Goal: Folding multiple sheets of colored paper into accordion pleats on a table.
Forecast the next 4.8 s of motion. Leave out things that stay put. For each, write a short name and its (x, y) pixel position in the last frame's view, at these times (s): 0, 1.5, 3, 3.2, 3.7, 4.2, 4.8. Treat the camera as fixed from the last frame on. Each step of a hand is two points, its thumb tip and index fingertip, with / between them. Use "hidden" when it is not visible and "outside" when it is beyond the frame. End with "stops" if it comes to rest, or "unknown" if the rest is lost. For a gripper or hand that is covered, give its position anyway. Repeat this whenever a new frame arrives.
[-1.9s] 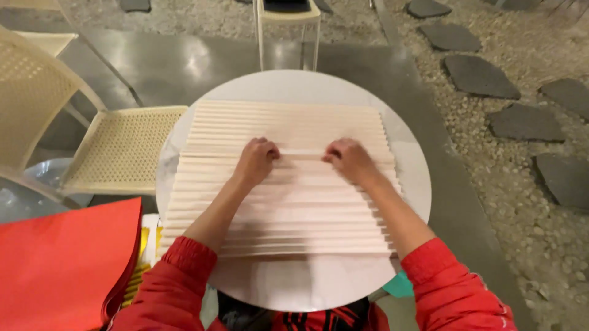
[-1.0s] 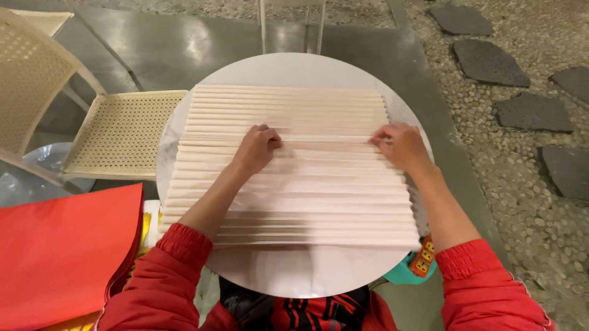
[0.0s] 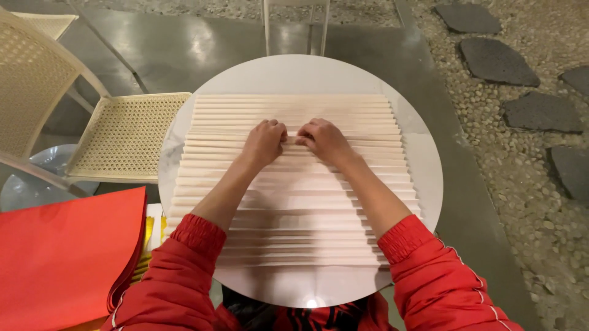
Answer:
left hand: (279, 146)/(280, 139) (210, 132)/(211, 134) (271, 136)/(270, 137) (272, 135)/(272, 137) (276, 134)/(277, 135) (276, 136)/(274, 128) (284, 132)/(285, 132)
right hand: (297, 143)/(299, 136) (300, 138)/(304, 138) (355, 142)/(362, 136) (368, 138)/(372, 138) (358, 123)/(363, 121) (301, 139)/(302, 127) (294, 132)/(299, 130)

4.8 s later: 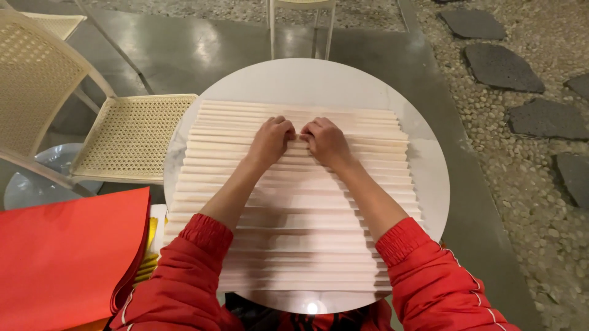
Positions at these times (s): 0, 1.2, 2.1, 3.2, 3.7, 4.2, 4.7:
pleated gold and white paper sheet: (295, 188) (300, 195) (295, 198) (295, 198) (292, 197) (297, 203) (298, 208)
left hand: (290, 136)/(290, 136) (227, 130)/(226, 133) (286, 136)/(285, 139) (283, 138)/(284, 142) (285, 135)/(283, 125) (286, 135)/(287, 130) (277, 131)/(279, 133)
right hand: (300, 137)/(305, 134) (302, 137)/(307, 135) (305, 141)/(308, 136) (377, 143)/(382, 143) (303, 135)/(303, 124) (298, 131)/(298, 128) (299, 134)/(302, 132)

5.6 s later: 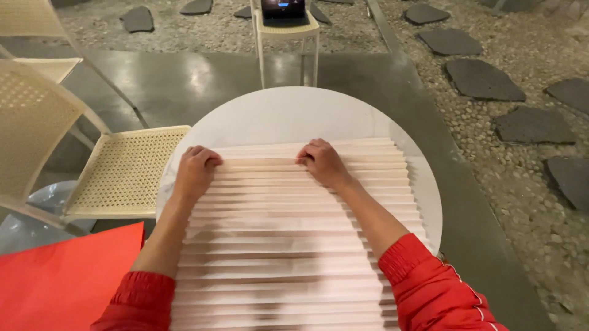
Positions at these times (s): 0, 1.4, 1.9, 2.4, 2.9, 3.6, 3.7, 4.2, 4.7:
left hand: (220, 158)/(218, 161) (264, 161)/(269, 161) (266, 159)/(269, 159) (280, 152)/(278, 145) (282, 153)/(282, 151) (279, 150)/(282, 150) (278, 149)/(281, 150) (255, 151)/(258, 152) (218, 151)/(220, 150)
right hand: (295, 162)/(300, 159) (357, 157)/(364, 155) (377, 150)/(381, 151) (294, 152)/(295, 142) (292, 150)/(294, 146) (294, 147)/(298, 147) (295, 148)/(299, 147) (300, 150)/(305, 149) (305, 149)/(311, 148)

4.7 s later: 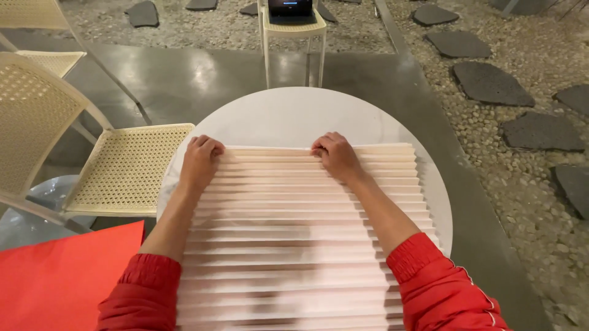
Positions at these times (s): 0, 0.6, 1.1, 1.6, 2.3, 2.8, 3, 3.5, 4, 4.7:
left hand: (219, 153)/(221, 152) (285, 152)/(283, 146) (290, 156)/(291, 160) (291, 156)/(294, 159) (285, 151)/(283, 141) (288, 155)/(291, 151) (289, 159)/(292, 154) (264, 153)/(266, 152) (220, 159)/(223, 151) (215, 152)/(217, 149)
right hand: (309, 153)/(315, 151) (290, 150)/(296, 148) (329, 155)/(332, 152) (370, 157)/(374, 154) (304, 150)/(304, 136) (301, 152)/(299, 147) (304, 153)/(303, 152) (302, 152)/(304, 153) stops

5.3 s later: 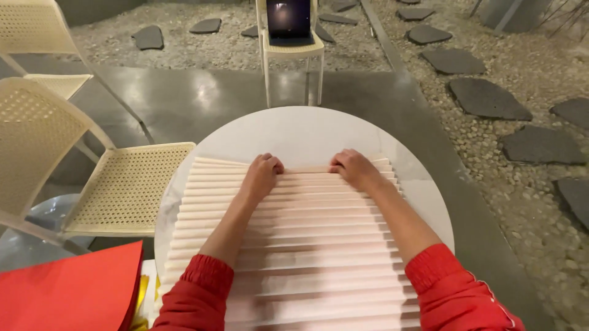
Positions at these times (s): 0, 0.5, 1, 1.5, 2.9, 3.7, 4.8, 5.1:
pleated gold and white paper sheet: (291, 248) (294, 249) (302, 265) (296, 223) (300, 208) (337, 199) (213, 146) (136, 173)
left hand: (278, 169)/(280, 173) (275, 168)/(279, 173) (290, 181)/(287, 160) (251, 183)/(230, 167) (246, 191)/(212, 190) (354, 191)/(354, 173) (52, 251)/(132, 208) (86, 251)/(75, 221)
right hand: (328, 169)/(333, 168) (361, 169)/(365, 166) (318, 212)/(319, 177) (351, 220)/(348, 188) (349, 186)/(376, 175) (356, 189)/(356, 178) (232, 165)/(241, 135) (146, 187)/(156, 157)

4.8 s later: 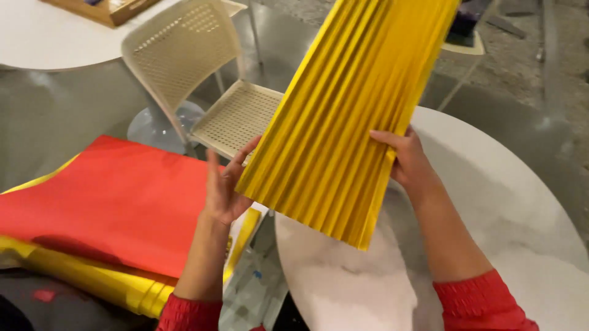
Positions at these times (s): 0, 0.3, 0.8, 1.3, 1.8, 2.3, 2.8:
pleated gold and white paper sheet: (352, 110) (279, 114) (227, 138) (222, 128) stops
flat red paper sheet: (118, 204) (118, 204) (118, 204) (118, 204) (92, 216) (79, 218) (51, 170)
left hand: (210, 150)/(259, 141) (217, 162)/(210, 136) (188, 160)/(180, 153) (216, 225)/(200, 205) (193, 212)/(193, 214) (158, 223)/(158, 227) (148, 215)/(129, 213)
right hand: (364, 132)/(376, 109) (276, 127)/(287, 106) (216, 170)/(237, 137) (209, 172)/(208, 159) (202, 186)/(201, 180) (186, 179)/(206, 194) (113, 189)/(128, 192)

